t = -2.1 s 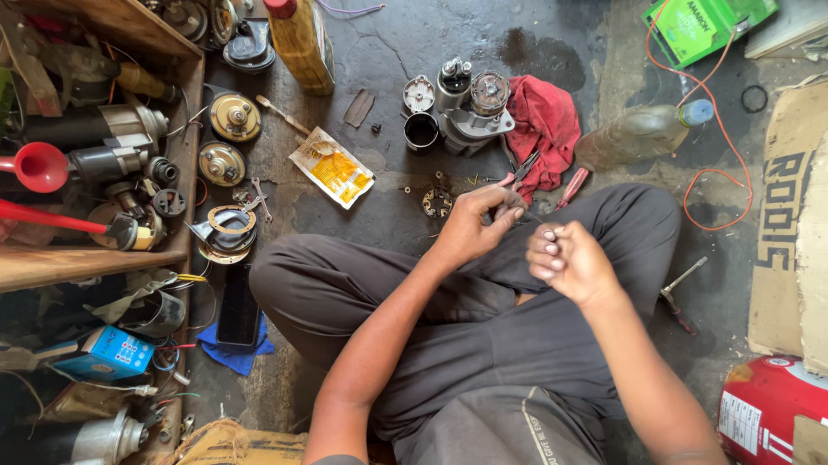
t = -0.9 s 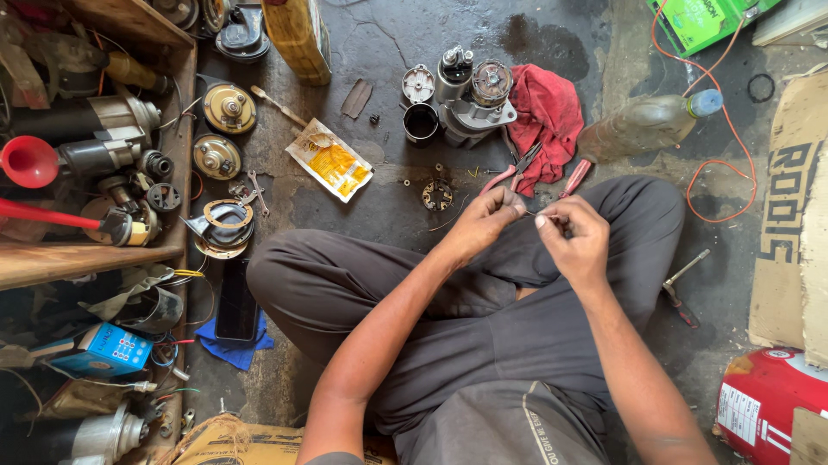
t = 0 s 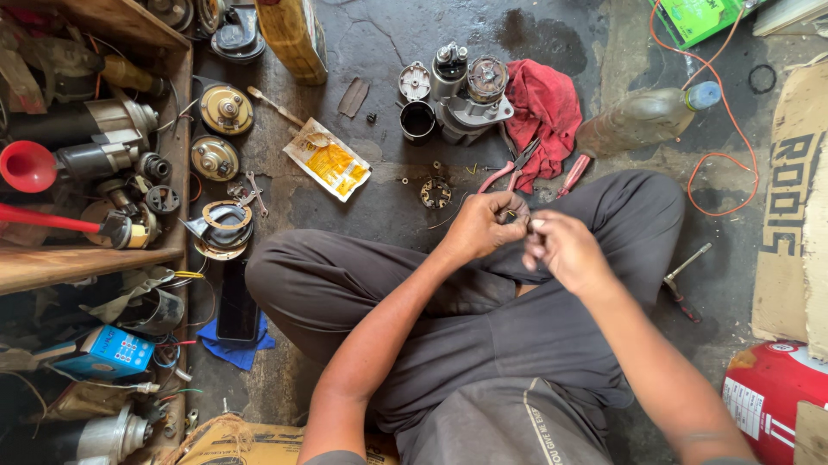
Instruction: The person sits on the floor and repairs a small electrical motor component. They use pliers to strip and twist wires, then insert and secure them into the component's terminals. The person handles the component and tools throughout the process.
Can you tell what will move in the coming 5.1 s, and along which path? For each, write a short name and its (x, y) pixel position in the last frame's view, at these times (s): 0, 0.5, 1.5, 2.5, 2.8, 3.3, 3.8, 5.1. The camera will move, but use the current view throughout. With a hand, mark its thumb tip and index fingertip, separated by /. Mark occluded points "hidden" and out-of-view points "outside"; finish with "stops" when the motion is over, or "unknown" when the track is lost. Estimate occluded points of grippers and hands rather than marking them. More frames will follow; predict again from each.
thin bare wire: (525, 221) (524, 217) (532, 219) (530, 212) (526, 216) (527, 219) (531, 219) (484, 221)
left hand: (523, 227)/(520, 220) (522, 220)/(520, 215) (523, 215)/(523, 210) (522, 212)/(522, 209) (523, 218)/(522, 214) (525, 220)/(523, 214) (523, 223)/(523, 216) (417, 177)/(414, 171)
right hand: (535, 223)/(534, 221) (538, 216)/(546, 213) (543, 221)/(550, 203) (542, 218)/(541, 206) (539, 210)/(530, 219) (540, 218)/(538, 211) (545, 214)/(537, 224) (506, 216)/(507, 207)

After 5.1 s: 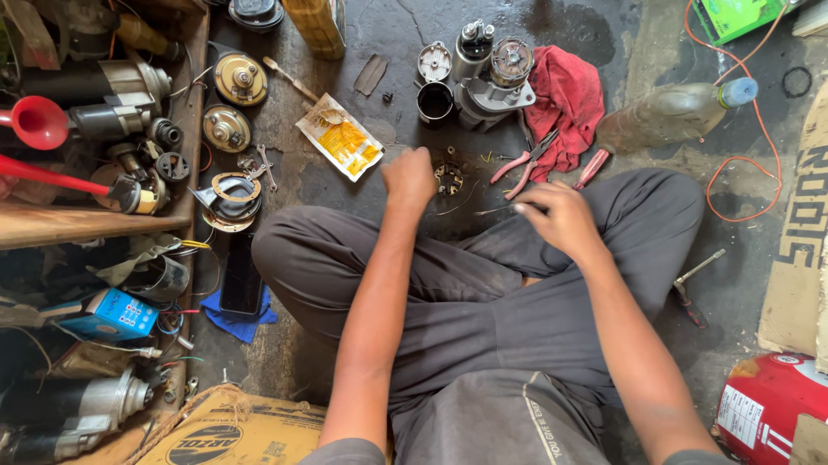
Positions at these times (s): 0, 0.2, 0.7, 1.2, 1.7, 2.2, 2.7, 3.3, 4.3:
round metal brush holder plate: (449, 180) (449, 180) (455, 179) (459, 179) (466, 154) (492, 147) (511, 157) (520, 165) (538, 171)
left hand: (429, 162)/(426, 155) (433, 162)/(440, 154) (450, 168)/(451, 170) (450, 172)/(452, 167) (472, 169)/(460, 159) (496, 170)/(487, 156) (517, 189)/(508, 161) (527, 195)/(521, 168) (536, 197)/(538, 174)
right hand: (516, 207)/(518, 198) (494, 204)/(496, 197) (498, 216)/(506, 215) (541, 370)/(507, 347) (524, 204)/(525, 194) (502, 177)/(506, 149) (523, 184)/(532, 156) (532, 186)/(540, 168) (548, 198)/(558, 182)

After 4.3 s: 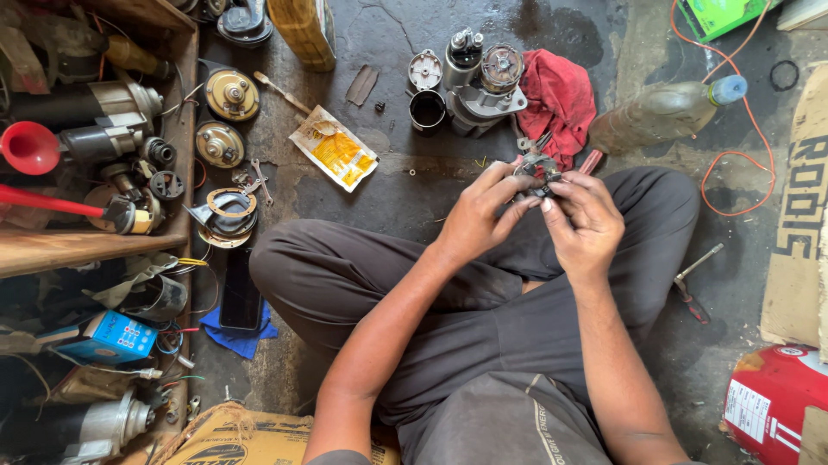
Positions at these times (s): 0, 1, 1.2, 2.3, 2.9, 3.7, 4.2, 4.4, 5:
round metal brush holder plate: (534, 177) (530, 182) (530, 182) (531, 183) (541, 192) (554, 211) (553, 210) (554, 208) (559, 216)
left hand: (533, 201)/(535, 179) (524, 201)/(526, 186) (520, 196)/(522, 186) (526, 203)/(530, 193) (532, 208)/(535, 198) (539, 227)/(544, 217) (540, 231)/(548, 217) (541, 228)/(547, 213) (542, 235)/(548, 220)
right hand: (546, 202)/(554, 185) (538, 209)/(551, 196) (537, 208)/(552, 196) (534, 211)/(548, 194) (542, 221)/(555, 200) (561, 241)/(565, 219) (563, 239)/(566, 218) (564, 236)/(567, 216) (567, 245)/(568, 223)

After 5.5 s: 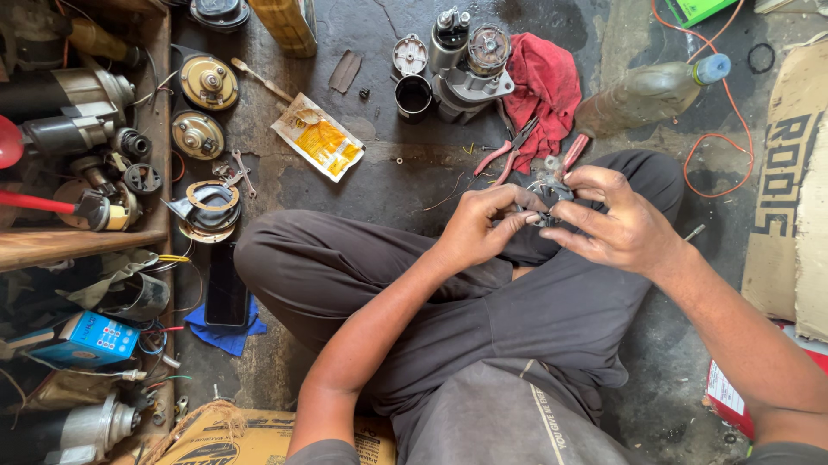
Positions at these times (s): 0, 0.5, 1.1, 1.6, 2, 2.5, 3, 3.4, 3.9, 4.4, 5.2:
round metal brush holder plate: (549, 201) (555, 205) (557, 205) (559, 207) (558, 204) (559, 202) (553, 198) (558, 198) (558, 194) (542, 188) (538, 188)
left hand: (532, 218)/(537, 206) (533, 220)/(539, 210) (532, 217)/(541, 210) (533, 219)/(544, 211) (536, 215)/(543, 203) (546, 230)/(548, 205) (544, 232)/(540, 208) (538, 224)/(542, 208) (535, 221)/(541, 206) (527, 219)/(528, 192) (532, 219)/(531, 190)
right hand: (552, 234)/(558, 208) (554, 238)/(556, 214) (559, 238)/(560, 214) (559, 239)/(561, 217) (560, 231)/(562, 213) (560, 225)/(564, 209) (555, 226)/(559, 208) (554, 225)/(561, 211) (556, 223)/(564, 204) (548, 221)/(570, 178) (548, 223)/(554, 204)

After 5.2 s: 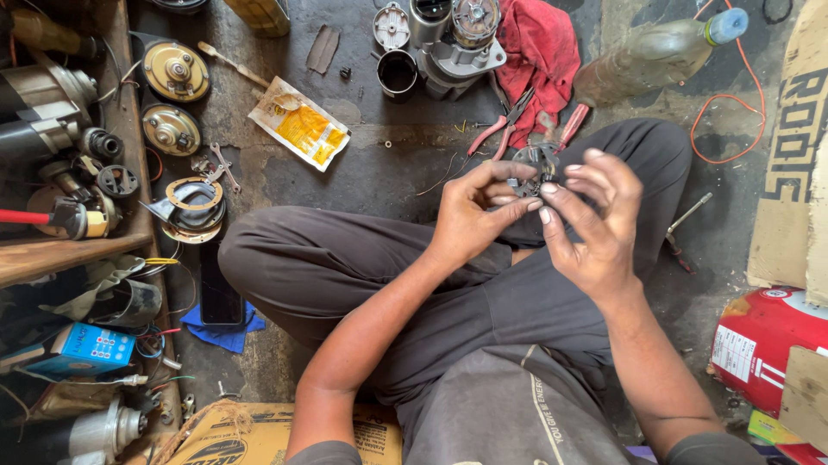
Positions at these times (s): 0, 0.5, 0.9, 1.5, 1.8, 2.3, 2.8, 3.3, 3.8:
round metal brush holder plate: (534, 171) (548, 183) (562, 182) (556, 182) (554, 182) (559, 185) (557, 183) (561, 200) (561, 210)
left hand: (529, 203)/(528, 172) (540, 216)/(539, 156) (537, 209)/(539, 179) (533, 208)/(535, 193) (531, 206)/(532, 192) (536, 211)/(538, 196) (533, 212)/(527, 193) (537, 222)/(536, 206) (537, 225)/(539, 206)
right hand: (546, 209)/(552, 190) (554, 211)/(566, 196) (550, 211)/(574, 202) (549, 211)/(569, 203) (544, 212)/(565, 206) (550, 210)/(568, 201) (550, 213)/(560, 204) (570, 210)/(581, 196) (577, 218)/(574, 207)

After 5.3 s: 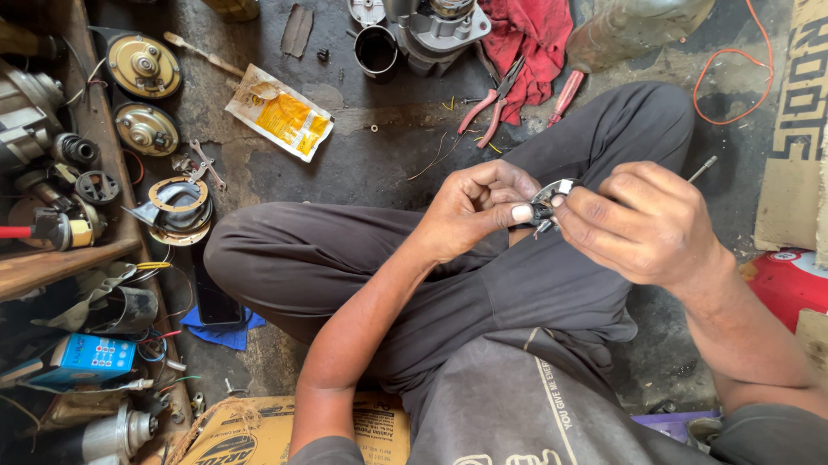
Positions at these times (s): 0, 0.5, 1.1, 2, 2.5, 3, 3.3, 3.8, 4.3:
round metal brush holder plate: (550, 204) (540, 195) (538, 198) (540, 195) (543, 195) (546, 176) (549, 183) (546, 181) (484, 125)
left hand: (525, 211)/(533, 193) (518, 200)/(524, 186) (514, 200)/(519, 185) (517, 206)/(522, 186) (521, 206)/(523, 184) (521, 202)/(519, 181) (519, 206)/(520, 191) (517, 208)/(520, 197) (474, 149)/(444, 139)
right hand: (566, 218)/(563, 207) (555, 211)/(557, 196) (544, 205)/(559, 197) (547, 204)/(558, 196) (555, 207)/(558, 200) (538, 216)/(559, 189) (537, 212)/(550, 191) (537, 211)/(546, 194) (496, 146)/(503, 132)

